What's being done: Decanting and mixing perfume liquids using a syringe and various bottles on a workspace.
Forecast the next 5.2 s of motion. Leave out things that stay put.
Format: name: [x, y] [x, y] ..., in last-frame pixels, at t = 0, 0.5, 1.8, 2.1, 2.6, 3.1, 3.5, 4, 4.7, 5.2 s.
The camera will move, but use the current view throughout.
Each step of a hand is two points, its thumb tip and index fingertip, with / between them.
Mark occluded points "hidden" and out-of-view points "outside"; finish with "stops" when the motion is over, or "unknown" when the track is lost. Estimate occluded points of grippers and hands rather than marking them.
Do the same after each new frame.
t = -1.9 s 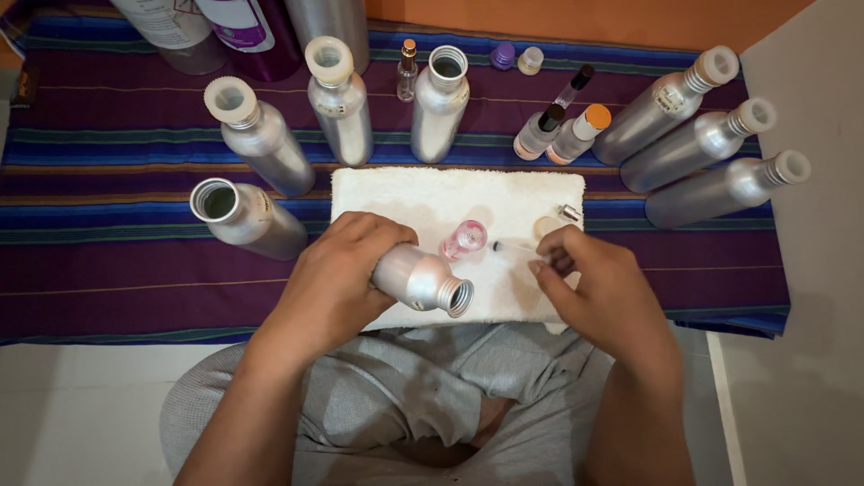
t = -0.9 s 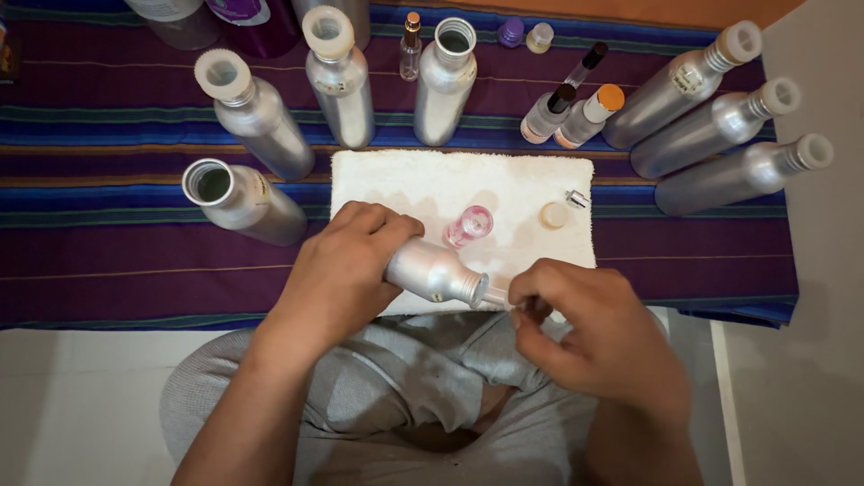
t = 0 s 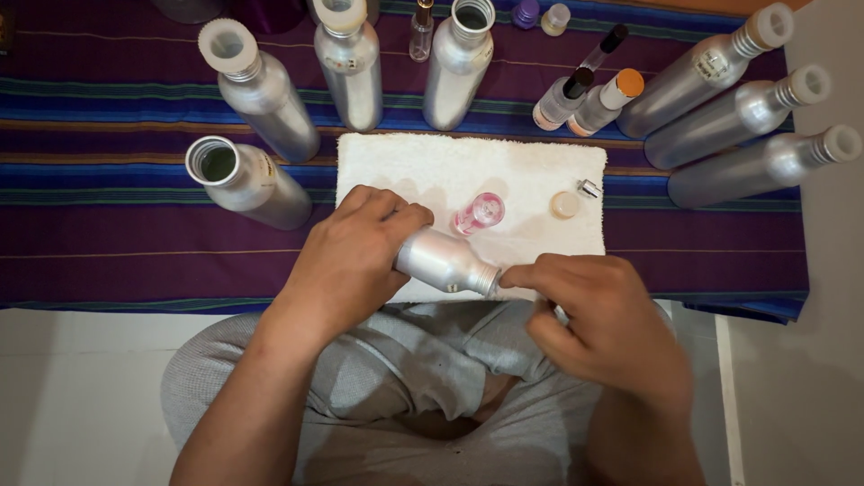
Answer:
small aluminum bottle: [439, 261] [437, 258] [397, 173] [409, 164] stops
clear plastic syringe: [510, 288] [505, 282] [592, 240] [573, 219] [541, 215] [502, 273] [535, 294] [612, 245] [607, 237] [592, 251]
small pink glass perfume bottle: [479, 213] [479, 213] [479, 213] [479, 213] [479, 213] [479, 213] [479, 213] [479, 213] [483, 230] [484, 231]
left hand: [398, 268]/[426, 225] [399, 267]/[425, 223] [426, 205]/[394, 142] [444, 192]/[403, 138] [452, 238]/[441, 205] [461, 251]/[483, 246] [484, 270]/[509, 252] [499, 253]/[475, 194] [481, 249]/[482, 209] [480, 249]/[483, 209]
right hand: [546, 306]/[502, 283] [570, 313]/[508, 284] [665, 278]/[645, 238] [630, 250]/[617, 221] [594, 259]/[583, 224] [577, 352]/[545, 280] [621, 388]/[537, 285] [704, 327]/[621, 228] [720, 258]/[602, 220] [702, 265]/[590, 237]

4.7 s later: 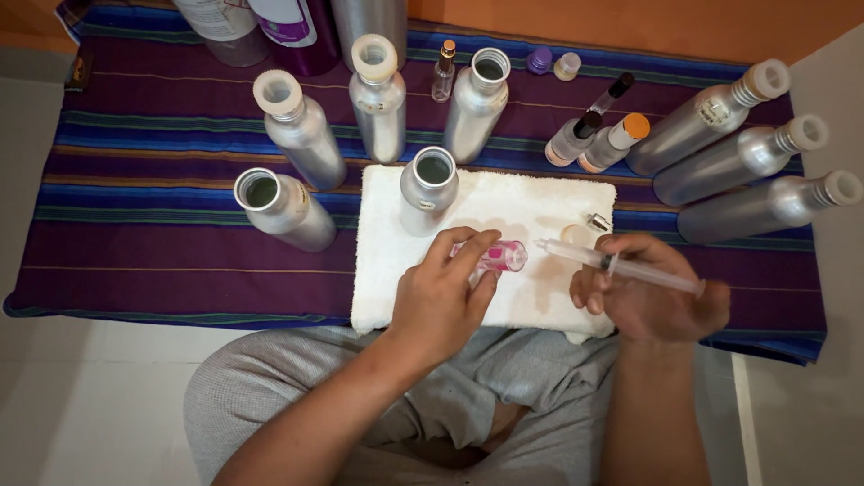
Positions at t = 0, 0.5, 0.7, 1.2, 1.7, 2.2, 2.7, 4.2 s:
clear plastic syringe: [612, 265] [596, 278] [598, 278] [596, 277] [593, 276] [586, 274] [563, 274] [526, 231]
left hand: [492, 273]/[493, 235] [491, 273]/[495, 235] [492, 274]/[497, 237] [492, 274]/[498, 237] [495, 275]/[499, 236] [493, 274]/[497, 236] [485, 276]/[497, 242] [453, 226]/[400, 163]
right hand: [719, 288]/[607, 248] [702, 293]/[596, 264] [705, 293]/[597, 267] [700, 291]/[595, 265] [696, 286]/[593, 265] [658, 283]/[592, 263] [616, 280]/[589, 268] [571, 247]/[576, 220]

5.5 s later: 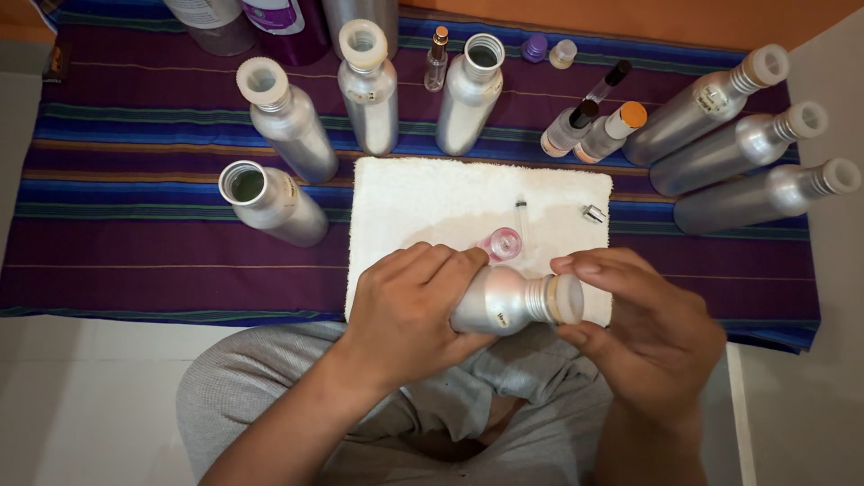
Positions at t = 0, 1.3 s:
left hand: [511, 316]/[485, 252] [477, 315]/[486, 258]
right hand: [555, 333]/[587, 271] [560, 339]/[565, 290]

